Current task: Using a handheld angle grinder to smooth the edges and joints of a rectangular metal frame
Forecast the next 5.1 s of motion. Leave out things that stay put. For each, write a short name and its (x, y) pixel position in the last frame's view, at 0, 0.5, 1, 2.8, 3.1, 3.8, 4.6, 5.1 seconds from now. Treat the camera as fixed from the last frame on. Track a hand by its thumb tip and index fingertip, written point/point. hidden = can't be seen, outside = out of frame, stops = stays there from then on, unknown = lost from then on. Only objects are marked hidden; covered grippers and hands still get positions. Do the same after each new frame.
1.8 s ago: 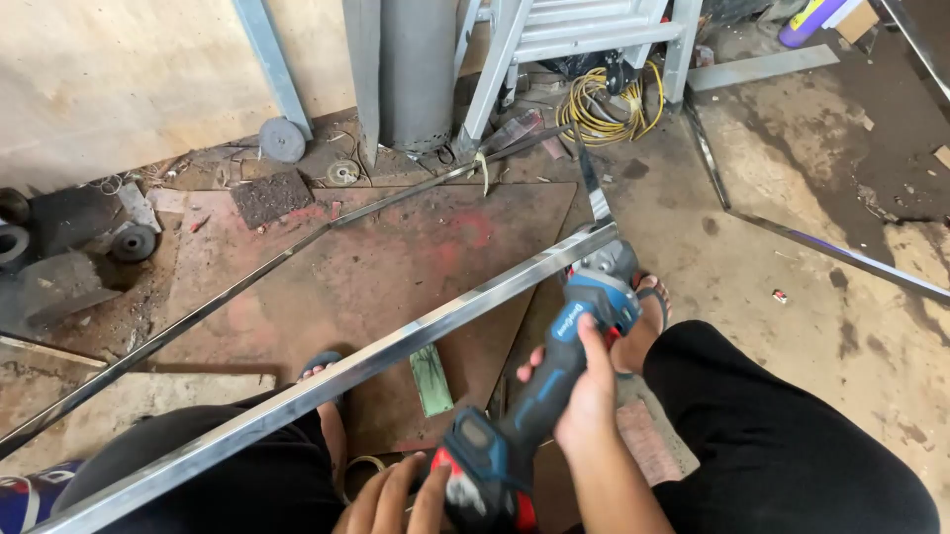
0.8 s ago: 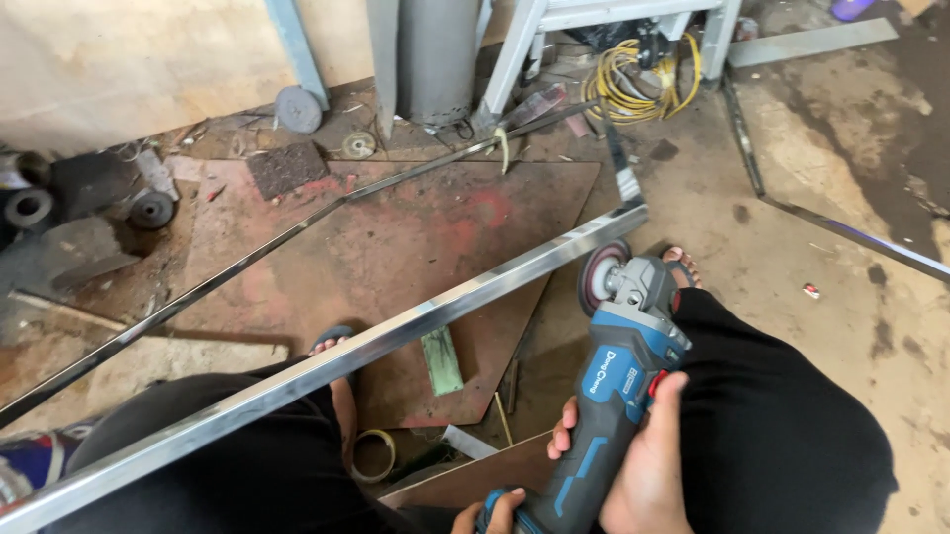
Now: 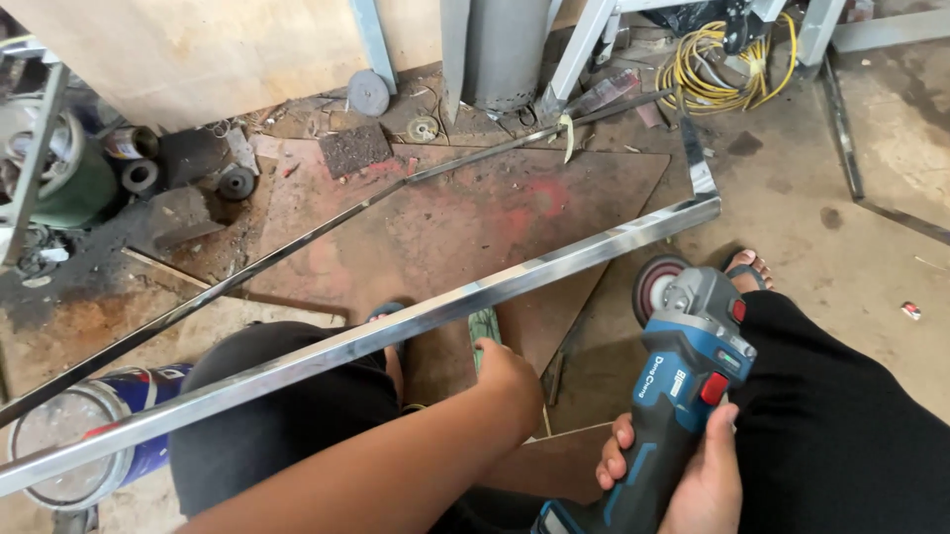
blue and grey cordless angle grinder: (675, 386) (680, 384) (675, 369) (728, 444) (632, 448) (614, 440) stops
green polishing compound bar: (484, 329) (488, 327) (483, 307) (521, 454) (519, 432) stops
left hand: (538, 419)/(532, 382) (510, 347)/(469, 335) (505, 337)/(477, 342) (544, 482)/(511, 405) (535, 479)/(503, 395) (533, 492)/(512, 392) (537, 489)/(512, 395) (539, 483)/(509, 393)
right hand: (737, 409)/(638, 425) (725, 425)/(618, 442) (708, 415)/(606, 459) (758, 532)/(730, 524) (679, 510)/(647, 473) (633, 482)/(591, 466) (645, 485)/(594, 468) unknown

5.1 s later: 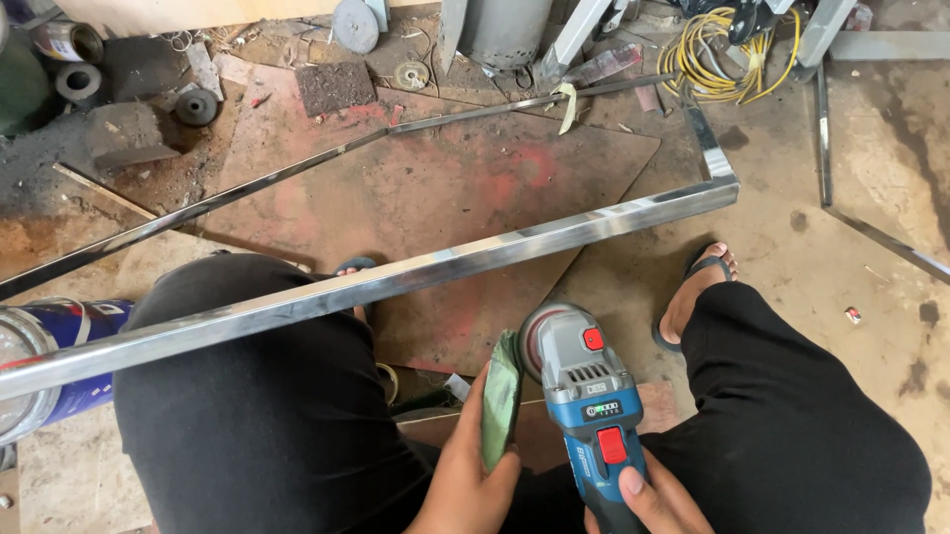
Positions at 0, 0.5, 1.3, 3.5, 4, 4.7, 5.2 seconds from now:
blue and grey cordless angle grinder: (594, 412) (595, 411) (599, 412) (721, 396) outside (936, 370) (852, 377)
green polishing compound bar: (500, 400) (503, 403) (504, 403) (495, 309) stops
shiny square-tube metal frame: (457, 261) (457, 261) (457, 261) (457, 261) (457, 261) (498, 256) (504, 254)
left hand: (512, 451)/(489, 360) (513, 454)/(493, 362) (516, 451)/(490, 366) (582, 261)/(599, 271) (621, 400)/(582, 383) (438, 295)/(403, 282) (444, 291)/(409, 283)

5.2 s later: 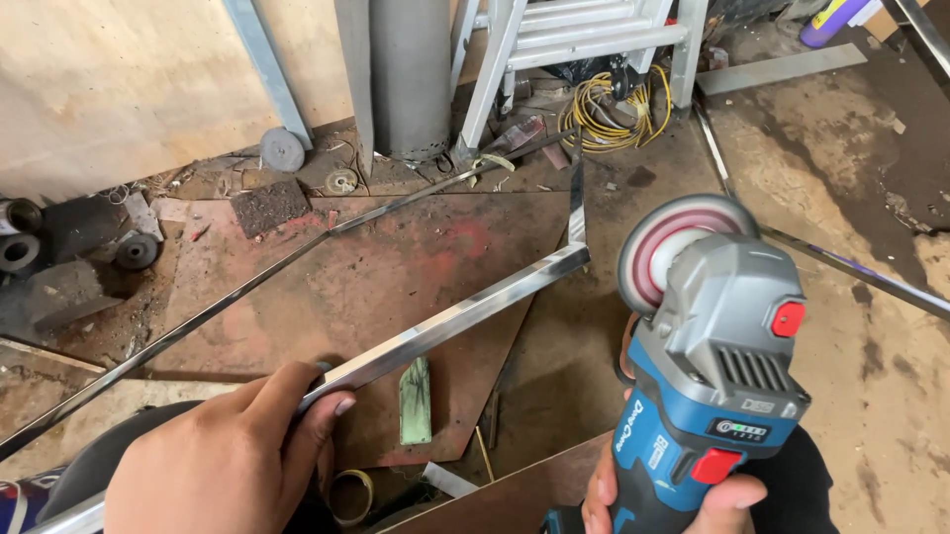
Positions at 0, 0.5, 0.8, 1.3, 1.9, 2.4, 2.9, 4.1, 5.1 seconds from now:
blue and grey cordless angle grinder: (698, 408) (657, 390) (659, 393) (665, 386) (660, 392) (647, 398) (641, 404) (638, 409) (624, 416)
left hand: (337, 402)/(306, 400) (335, 405)/(310, 390) (340, 408)/(311, 393) (338, 408)/(307, 400) (339, 406)/(314, 377) (339, 401)/(312, 386) (339, 399)/(308, 390) (341, 400)/(289, 417) (344, 402)/(287, 423)
right hand: (760, 492)/(613, 426) (704, 457)/(573, 490) (704, 461)/(573, 486) (706, 454)/(575, 474) (703, 462)/(574, 485) (683, 461)/(565, 490) (676, 464)/(561, 494) (665, 468)/(557, 498) (647, 478)/(550, 497)

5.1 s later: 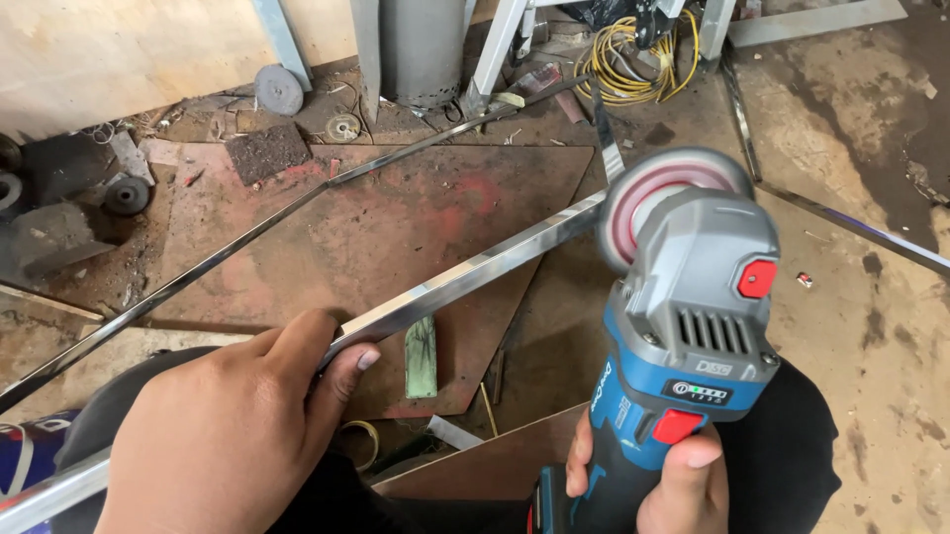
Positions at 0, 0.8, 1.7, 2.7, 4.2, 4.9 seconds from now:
blue and grey cordless angle grinder: (675, 380) (631, 395) (629, 394) (628, 387) (616, 397) (705, 366)
right hand: (714, 448)/(582, 459) (663, 462)/(558, 429) (660, 470)/(554, 466) (664, 463)/(556, 462) (656, 469)/(547, 460) (763, 444)/(602, 401)

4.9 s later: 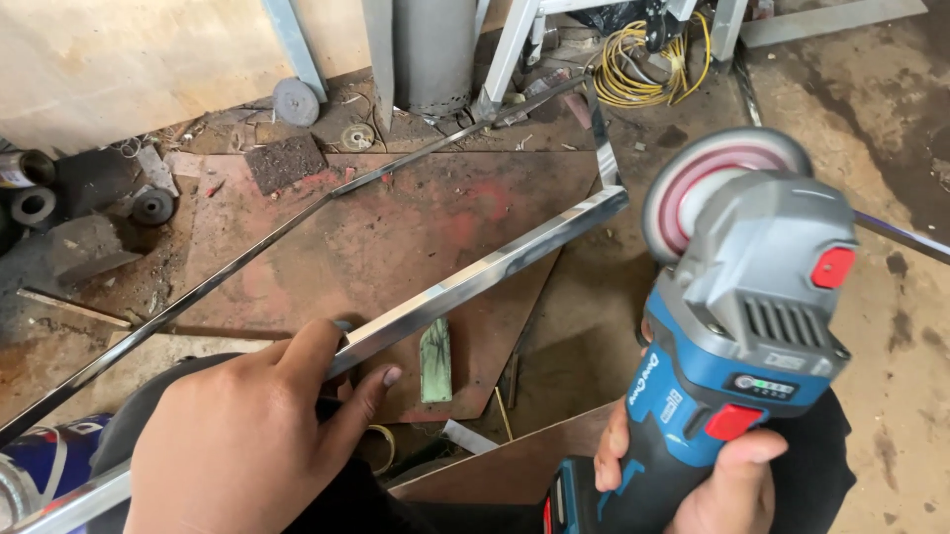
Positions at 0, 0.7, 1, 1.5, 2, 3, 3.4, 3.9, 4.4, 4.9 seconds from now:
blue and grey cordless angle grinder: (720, 371) (690, 344) (684, 344) (684, 342) (685, 342) (664, 361) (646, 373) (630, 387) (621, 388) (609, 378)
shiny square-tube metal frame: (419, 309) (412, 314) (412, 315) (413, 314) (412, 314) (411, 315) (411, 315) (411, 313) (406, 307) (395, 309)
left hand: (380, 379)/(312, 383) (380, 387)/(310, 394) (376, 387)/(309, 397) (377, 388)/(309, 396) (377, 387)/(308, 396) (376, 385)/(310, 390) (377, 385)/(311, 388) (376, 384)/(312, 387) (374, 370)/(309, 384) (355, 370)/(297, 385)
right hand: (780, 450)/(617, 406) (733, 417)/(598, 432) (731, 413)/(594, 431) (730, 411)/(604, 412) (730, 414)/(600, 426) (706, 427)/(580, 446) (684, 439)/(573, 444) (664, 454)/(558, 404) (660, 458)/(562, 479) (629, 448)/(549, 447)

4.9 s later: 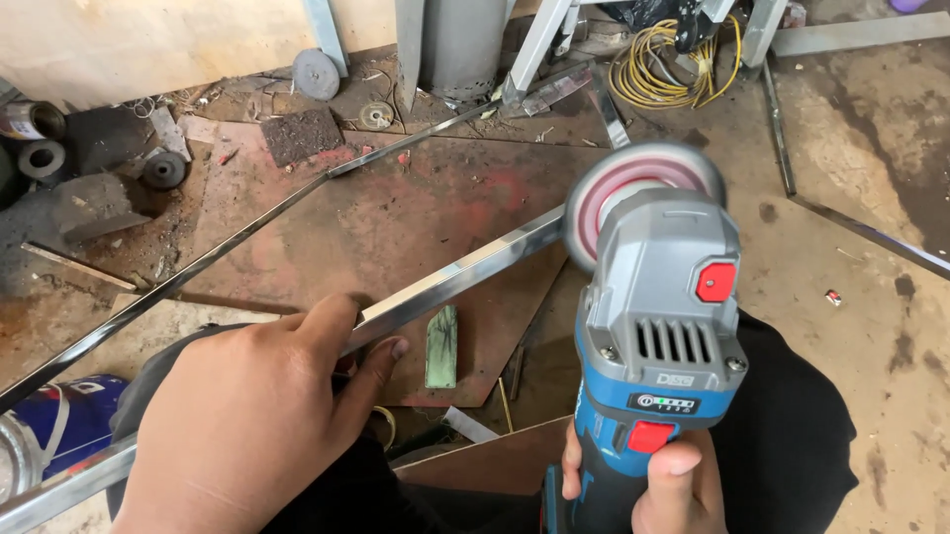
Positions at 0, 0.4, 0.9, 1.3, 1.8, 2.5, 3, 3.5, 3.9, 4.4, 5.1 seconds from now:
blue and grey cordless angle grinder: (656, 378) (661, 378) (653, 378) (648, 377) (642, 382) (630, 392) (624, 397) (632, 396) (597, 417) (574, 425) (572, 427)
left hand: (384, 351)/(325, 362) (380, 354)/(324, 359) (383, 355)/(321, 365) (380, 355)/(319, 366) (380, 356)/(318, 367) (380, 359)/(319, 365) (386, 359)/(319, 364) (383, 357)/(319, 362) (363, 355)/(314, 364) (377, 359)/(316, 367) (365, 355)/(311, 357)
right hand: (686, 451)/(581, 443) (695, 449)/(576, 411) (687, 456)/(577, 452) (681, 454)/(571, 431) (673, 461)/(573, 425) (662, 478)/(560, 459) (655, 485)/(555, 448) (667, 480)/(563, 477) (637, 499)/(538, 468) (609, 501)/(530, 434) (609, 502)/(526, 441)

